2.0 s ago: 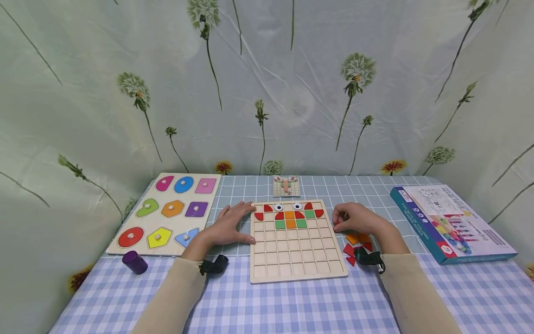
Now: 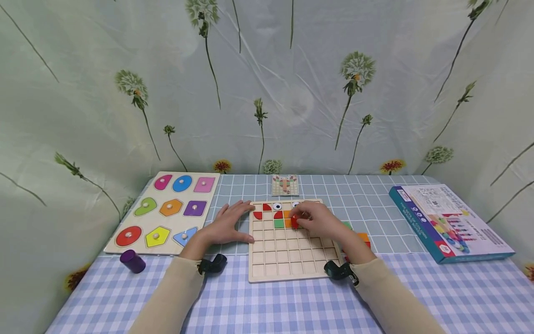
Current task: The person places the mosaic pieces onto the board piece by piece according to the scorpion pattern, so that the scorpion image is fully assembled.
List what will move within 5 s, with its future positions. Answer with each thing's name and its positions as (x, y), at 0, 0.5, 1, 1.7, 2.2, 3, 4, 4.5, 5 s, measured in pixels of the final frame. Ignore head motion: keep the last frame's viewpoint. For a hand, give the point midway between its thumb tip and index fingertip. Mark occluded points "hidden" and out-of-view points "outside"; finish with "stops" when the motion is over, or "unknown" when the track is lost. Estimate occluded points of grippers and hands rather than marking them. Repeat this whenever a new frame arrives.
red quarter-circle mosaic piece: (295, 222) (284, 228) (282, 232) stops
green square mosaic piece: (346, 225) (346, 225) (346, 225) (346, 225) (346, 225) (346, 225) (346, 225) (341, 221) (337, 216)
right hand: (291, 221) (281, 227) (278, 231) (276, 236) (277, 236) (306, 219) (337, 225) (336, 224) (333, 219)

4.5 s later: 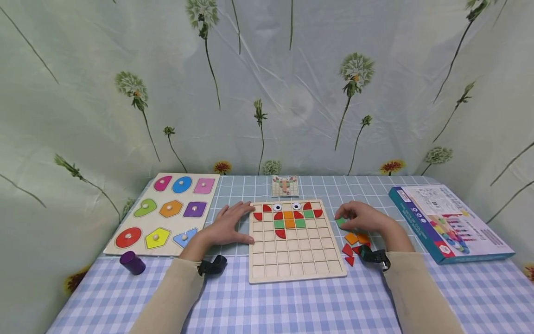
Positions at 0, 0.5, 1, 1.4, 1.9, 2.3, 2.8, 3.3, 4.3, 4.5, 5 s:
green square mosaic piece: (340, 222) (337, 217) (335, 209) (328, 204) (313, 210) (295, 214) (280, 214) (270, 215) stops
right hand: (336, 225) (333, 220) (330, 210) (325, 207) (311, 211) (294, 216) (278, 216) (268, 217) stops

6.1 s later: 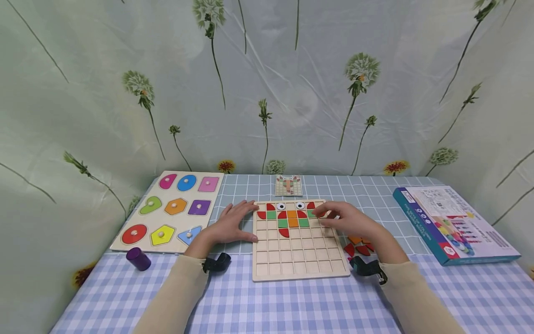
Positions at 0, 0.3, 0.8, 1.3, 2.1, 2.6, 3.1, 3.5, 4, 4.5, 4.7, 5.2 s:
orange square mosaic piece: (355, 239) (355, 239) (355, 239) (355, 239) (346, 229) (341, 218) (330, 211) (319, 212) (307, 218) (297, 228) (295, 230) (295, 232)
right hand: (314, 219) (321, 221) (337, 229) (350, 238) (343, 232) (337, 221) (324, 211) (315, 214) (305, 220) (296, 230) stops

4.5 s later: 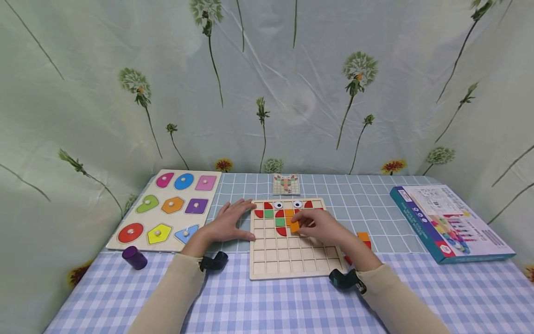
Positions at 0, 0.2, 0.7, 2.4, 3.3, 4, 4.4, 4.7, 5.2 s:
red quarter-circle mosaic piece: (346, 248) (346, 248) (346, 248) (346, 248) (346, 248) (342, 241) (342, 235) (338, 227) (329, 218)
right hand: (293, 229) (292, 231) (291, 233) (339, 227) (343, 244) (339, 242) (339, 238) (336, 229) (325, 216)

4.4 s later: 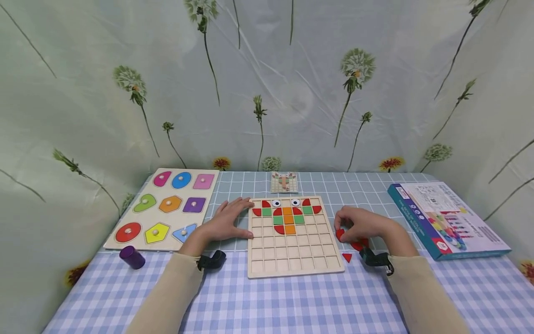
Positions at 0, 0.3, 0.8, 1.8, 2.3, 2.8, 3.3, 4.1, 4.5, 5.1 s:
red quarter-circle mosaic piece: (340, 233) (336, 225) (327, 216) (305, 224) (300, 227) stops
right hand: (337, 236) (334, 227) (322, 214) (304, 224) (299, 227) (299, 228) (299, 227) (318, 223) (327, 223) (336, 223)

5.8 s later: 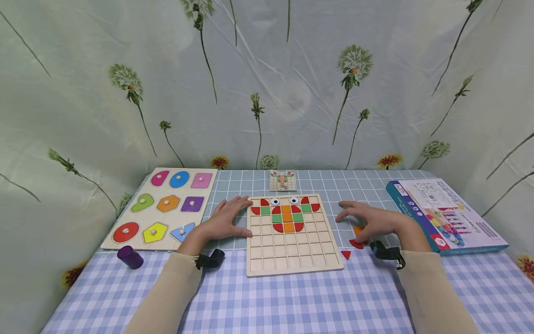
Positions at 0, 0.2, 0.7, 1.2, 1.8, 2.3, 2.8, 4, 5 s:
orange square mosaic piece: (358, 231) (358, 231) (353, 222) (353, 220) (341, 211) (319, 212) (305, 224) (290, 237) (291, 237)
right hand: (344, 234) (348, 233) (348, 225) (348, 223) (335, 212) (315, 215) (302, 228) (289, 240) (306, 222)

